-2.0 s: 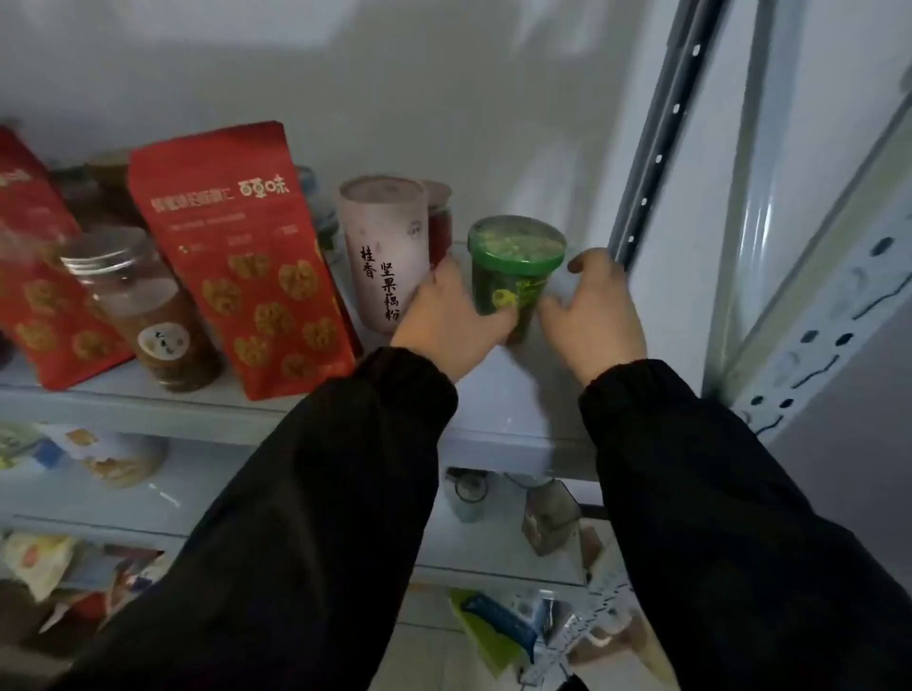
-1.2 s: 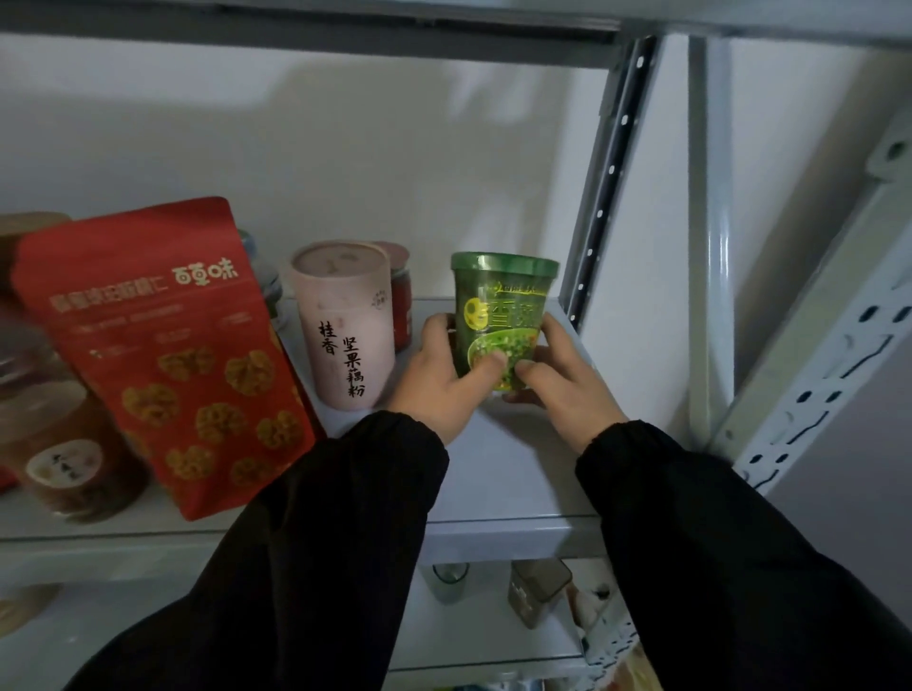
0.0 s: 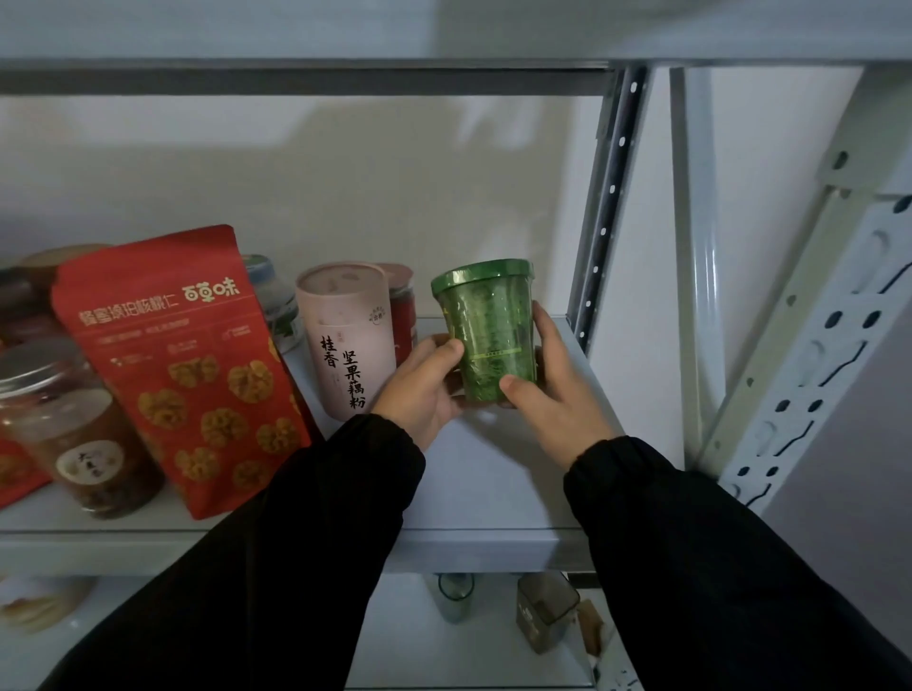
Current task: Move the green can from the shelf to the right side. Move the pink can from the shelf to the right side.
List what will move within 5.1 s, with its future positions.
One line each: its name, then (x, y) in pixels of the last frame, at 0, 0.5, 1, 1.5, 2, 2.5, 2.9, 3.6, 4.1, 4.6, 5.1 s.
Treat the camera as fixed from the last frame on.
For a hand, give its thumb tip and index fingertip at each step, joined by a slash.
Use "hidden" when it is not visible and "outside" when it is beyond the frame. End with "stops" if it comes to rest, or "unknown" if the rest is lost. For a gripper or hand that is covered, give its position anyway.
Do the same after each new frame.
green lidded cup: (489, 331) (483, 325) (481, 328) (500, 335) (545, 312) (541, 299) stops
pink cylindrical can: (348, 339) (348, 339) (348, 339) (348, 339) (348, 339) (348, 339) (348, 339) (365, 323) (450, 323) (456, 337) (458, 329)
left hand: (459, 342)/(471, 340) (456, 336)/(472, 331) (466, 336)/(478, 328) (457, 340)/(483, 332) (509, 429)/(495, 383) (502, 427)/(494, 387) (434, 375)/(418, 335) (413, 357)/(331, 329) (434, 335)/(404, 314) (465, 366)/(430, 323) (447, 353)/(434, 330)
right hand: (494, 376)/(529, 301) (493, 368)/(511, 321) (495, 374)/(519, 316) (487, 382)/(519, 321) (517, 349)/(559, 336) (539, 358)/(552, 356) (474, 409)/(477, 394) (470, 405)/(470, 384) (469, 347)/(458, 330) (480, 342)/(466, 320) (468, 348)/(473, 311)

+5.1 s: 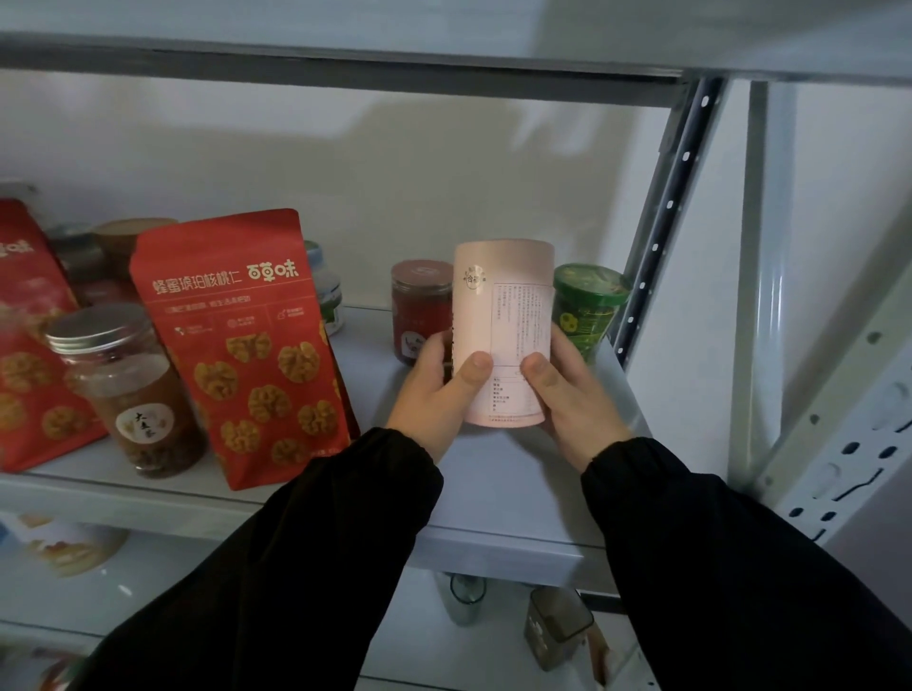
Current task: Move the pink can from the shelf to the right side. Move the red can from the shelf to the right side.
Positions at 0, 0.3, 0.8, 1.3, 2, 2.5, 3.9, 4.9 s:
pink cylindrical can: (502, 332) (501, 325) (505, 338) (498, 345) (494, 340) (500, 336) (511, 270) (511, 270)
left hand: (490, 355)/(477, 331) (465, 337)/(474, 330) (497, 346)/(483, 326) (481, 358)/(474, 335) (448, 337)/(457, 324) (466, 349)/(468, 325) (465, 452)/(462, 400) (466, 334)/(383, 302)
right hand: (514, 353)/(517, 316) (536, 346)/(539, 313) (509, 360)/(507, 328) (491, 378)/(512, 319) (509, 380)/(530, 305) (495, 392)/(522, 321) (476, 386)/(486, 349) (509, 391)/(512, 390)

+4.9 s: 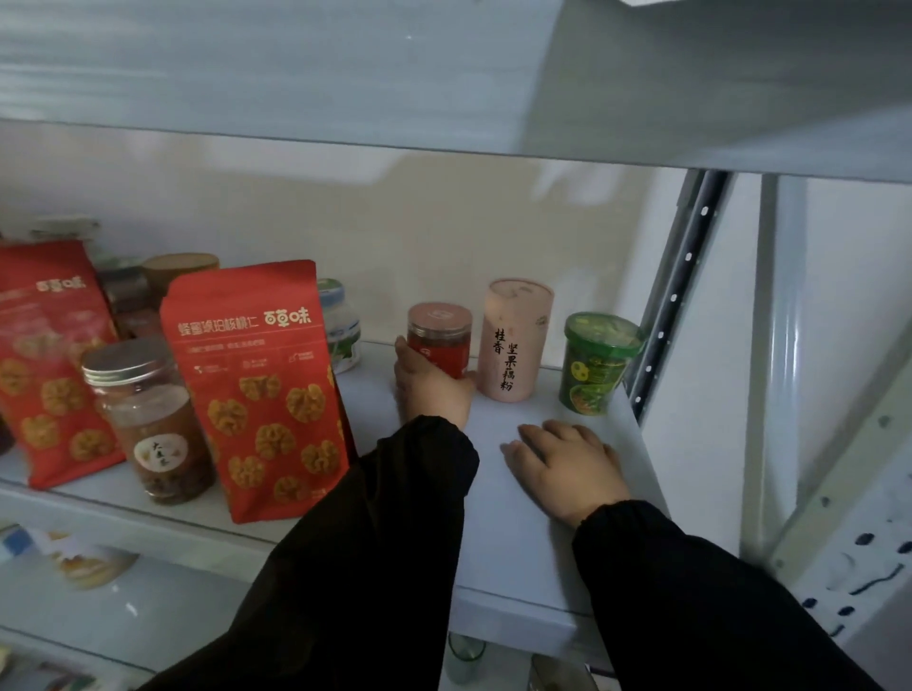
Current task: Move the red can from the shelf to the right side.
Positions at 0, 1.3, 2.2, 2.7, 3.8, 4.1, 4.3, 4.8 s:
red-labelled clear jar: (437, 349) (506, 382) (516, 392) (513, 387) (530, 390) (529, 390) (524, 389) (514, 393)
left hand: (477, 376)/(398, 341) (494, 391)/(495, 356) (490, 362)/(506, 370) (489, 370)/(518, 380) (490, 374)/(500, 382) (488, 375)/(498, 381) (479, 374)/(489, 381) (482, 374)/(485, 379)
right hand: (516, 438)/(520, 436) (513, 409)/(544, 357) (518, 403)/(539, 368) (547, 387)/(538, 357) (568, 378)/(545, 359) (559, 379)/(542, 358) (541, 411)/(541, 355) (507, 427)/(547, 353)

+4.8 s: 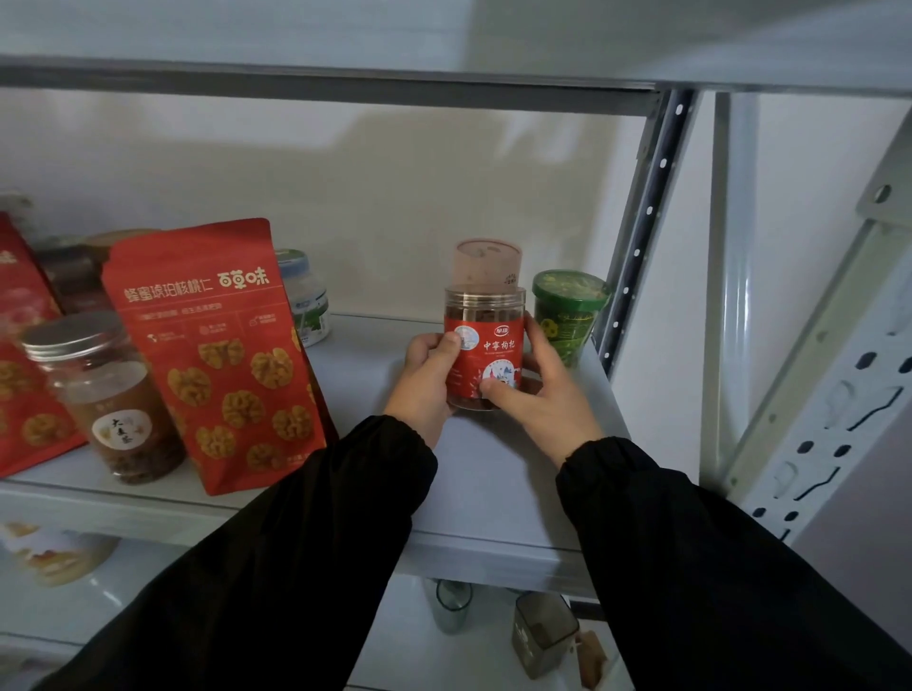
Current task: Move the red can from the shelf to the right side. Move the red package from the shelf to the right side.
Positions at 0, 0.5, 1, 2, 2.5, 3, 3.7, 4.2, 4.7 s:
red-labelled clear jar: (484, 349) (470, 367) (441, 356) (570, 367) stops
red walnut snack bag: (219, 356) (219, 356) (219, 356) (219, 356) (219, 356) (219, 356) (320, 353) (389, 333) (391, 327)
left hand: (452, 334)/(456, 339) (452, 459)/(432, 459) (432, 508)/(428, 473) (427, 502)/(443, 447) (430, 505)/(440, 463) (258, 452)/(150, 405) (339, 430)/(285, 393) (371, 369)/(372, 356) (371, 365)/(374, 349)
right hand: (479, 383)/(515, 309) (473, 415)/(503, 396) (439, 439)/(420, 368) (530, 396)/(596, 366) (490, 432)/(515, 366) (421, 453)/(419, 424) (433, 445)/(433, 423) (391, 368)/(403, 340) (394, 369)/(414, 330)

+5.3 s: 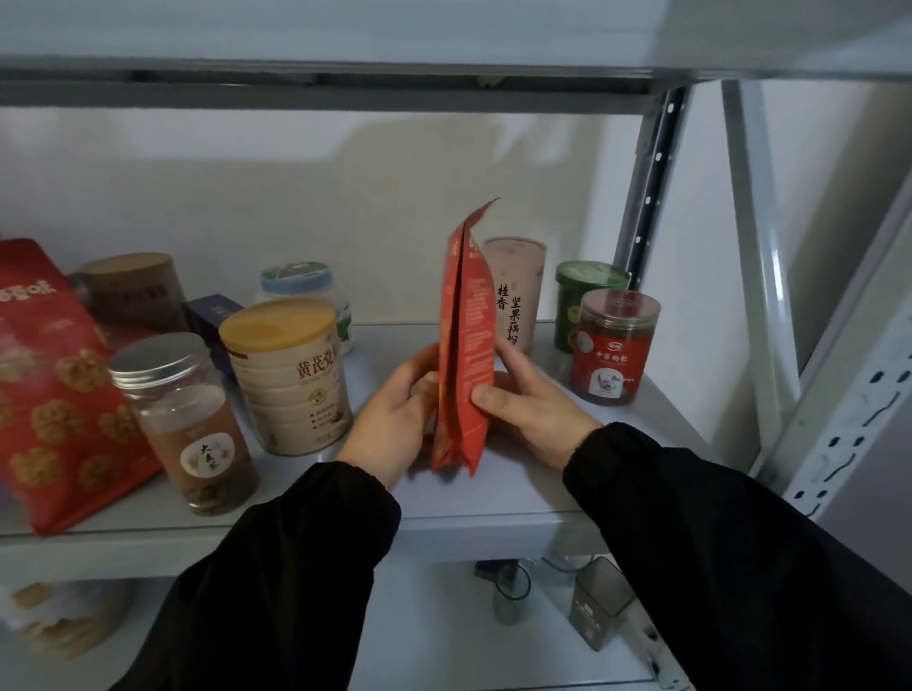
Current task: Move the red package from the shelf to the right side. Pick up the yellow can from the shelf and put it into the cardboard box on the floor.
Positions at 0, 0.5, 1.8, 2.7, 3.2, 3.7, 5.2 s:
red walnut snack bag: (466, 345) (474, 330) (436, 331) (452, 313) (414, 281) (404, 273) (406, 246)
yellow-lidded cream can: (288, 376) (288, 376) (288, 376) (288, 376) (288, 376) (288, 376) (380, 373)
left hand: (445, 365)/(458, 346) (462, 383)/(459, 357) (466, 384)/(440, 352) (419, 438)/(399, 430) (428, 441)/(425, 405) (429, 444)/(425, 412) (397, 359)/(356, 302)
right hand: (459, 395)/(465, 335) (485, 362)/(497, 328) (475, 388)/(469, 344) (462, 394)/(470, 348) (434, 353)/(449, 334) (427, 344)/(439, 324) (436, 408)/(429, 398)

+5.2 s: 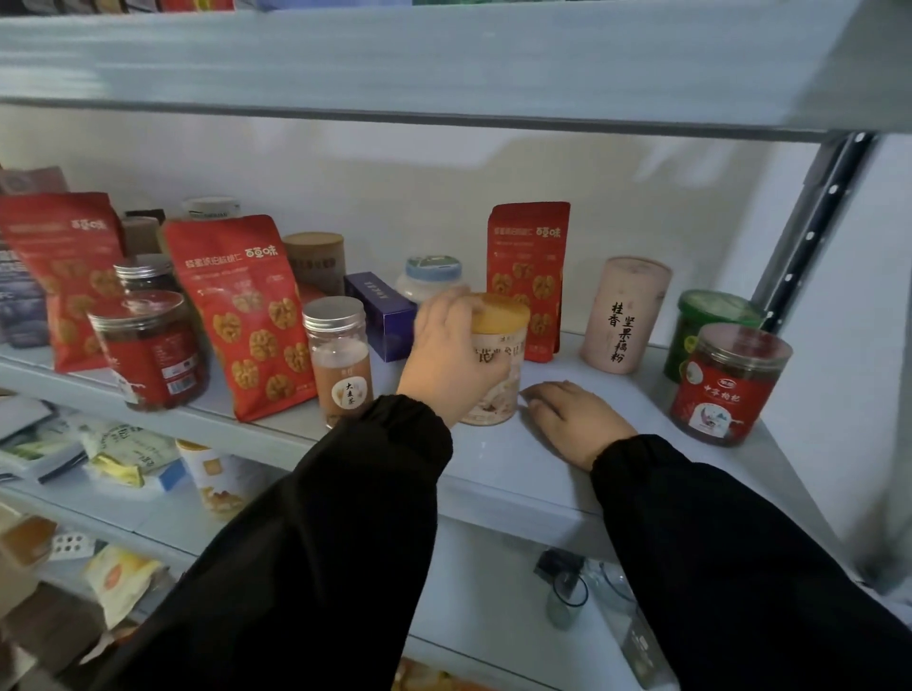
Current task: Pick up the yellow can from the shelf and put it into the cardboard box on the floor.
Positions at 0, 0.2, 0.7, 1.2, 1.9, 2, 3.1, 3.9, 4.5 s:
yellow-lidded cream can: (489, 359) (493, 358) (530, 332) (536, 357) (529, 349) (539, 349) (551, 351) (546, 351) (536, 351)
left hand: (505, 350)/(480, 295) (522, 388)/(451, 321) (559, 342)/(519, 313) (543, 362)/(508, 331) (523, 340)/(514, 325) (505, 339)/(505, 326) (523, 345)/(529, 321) (522, 349)/(525, 318) (531, 353)/(524, 321)
right hand: (530, 402)/(525, 393) (561, 379)/(547, 386) (559, 357)/(553, 341) (546, 370)/(543, 346) (540, 376)/(560, 328) (548, 371)/(556, 333) (569, 338)/(555, 332) (574, 355)/(562, 327) (556, 352)/(560, 329)

